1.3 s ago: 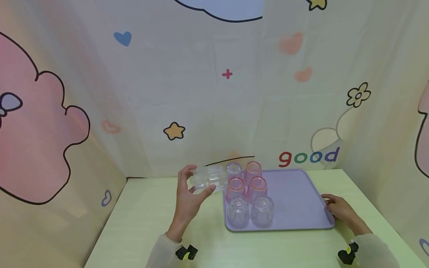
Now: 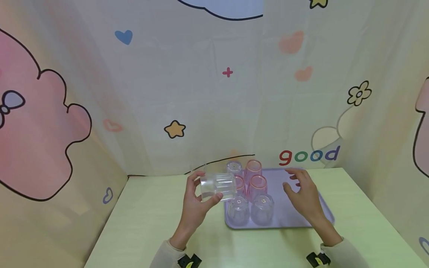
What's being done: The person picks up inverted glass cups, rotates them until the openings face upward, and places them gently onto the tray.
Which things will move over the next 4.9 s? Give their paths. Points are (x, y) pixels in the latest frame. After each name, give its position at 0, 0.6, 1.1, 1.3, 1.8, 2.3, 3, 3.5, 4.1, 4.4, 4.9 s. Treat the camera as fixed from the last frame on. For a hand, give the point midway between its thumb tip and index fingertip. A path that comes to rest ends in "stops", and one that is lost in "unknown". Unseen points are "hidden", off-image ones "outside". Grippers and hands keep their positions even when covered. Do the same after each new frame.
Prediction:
clear faceted glass cup: (219, 187) (226, 190) (234, 197) (236, 198) (237, 198) (240, 195) (256, 188) (260, 185) (272, 177) (279, 172) (283, 170)
left hand: (216, 180) (223, 183) (230, 188) (231, 189) (232, 189) (230, 187) (220, 187) (221, 191) (224, 198) (225, 200) (227, 200)
right hand: (283, 174) (252, 188) (243, 191) (243, 193) (244, 193) (247, 190) (258, 183) (261, 180) (270, 172) (273, 169) (277, 165)

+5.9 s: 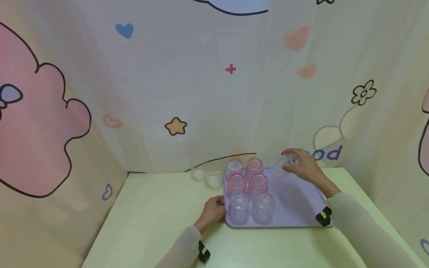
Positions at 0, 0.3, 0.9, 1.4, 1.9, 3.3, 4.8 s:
clear faceted glass cup: (286, 163) (283, 164) (277, 167) (275, 168) stops
right hand: (281, 159) (279, 159) (273, 162) (270, 163) (267, 162) (286, 162) (312, 185)

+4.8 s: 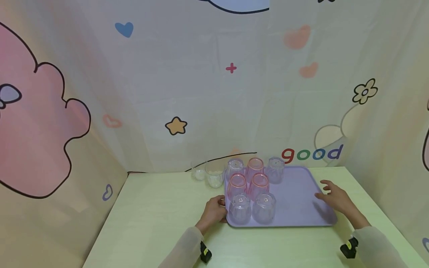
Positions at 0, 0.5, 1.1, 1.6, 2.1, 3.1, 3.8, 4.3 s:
left hand: (228, 200) (227, 200) (227, 200) (228, 200) (227, 196) (216, 174) (222, 170) (225, 168)
right hand: (313, 184) (316, 189) (319, 192) stops

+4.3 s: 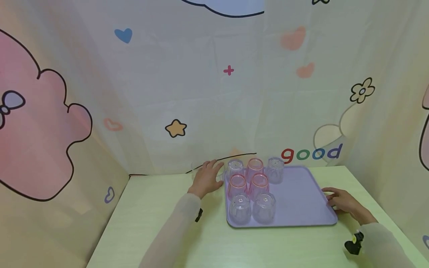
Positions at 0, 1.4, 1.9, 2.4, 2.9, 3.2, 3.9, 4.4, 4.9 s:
clear rounded glass cup: (216, 175) (215, 175) (216, 175) (213, 176) (212, 177) (212, 179) (213, 181) (217, 182) (223, 183)
left hand: (225, 169) (226, 171) (225, 173) (222, 173) (219, 171) (217, 171) (215, 173) (216, 175) (220, 176)
right hand: (320, 192) (320, 193) (320, 193) (320, 193) (320, 193) (320, 193) (320, 181) (299, 170) (276, 172)

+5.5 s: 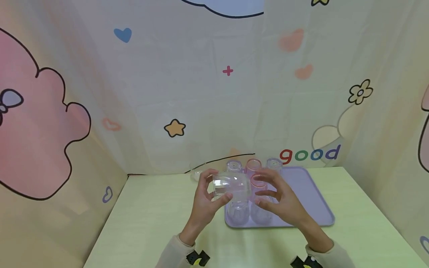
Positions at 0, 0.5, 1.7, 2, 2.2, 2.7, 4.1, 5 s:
clear rounded glass cup: (232, 187) (238, 190) (245, 187) (249, 185) (256, 183) (268, 177) (291, 175) (287, 180)
left hand: (227, 178) (232, 181) (228, 179) (224, 180) (222, 181) (222, 183) (225, 198) (226, 197)
right hand: (255, 183) (247, 185) (250, 183) (254, 180) (258, 179) (267, 173) (287, 170) (284, 176)

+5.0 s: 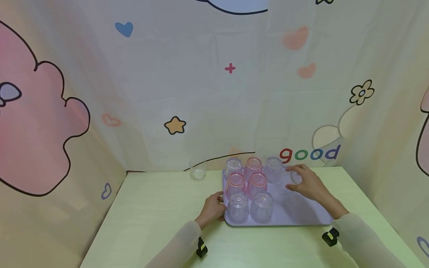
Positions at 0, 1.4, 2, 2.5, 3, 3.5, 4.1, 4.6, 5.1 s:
clear rounded glass cup: (287, 179) (278, 184) stops
right hand: (284, 175) (275, 177) (271, 179) (272, 173) (286, 171) (300, 176) (310, 187) (313, 191) (316, 192)

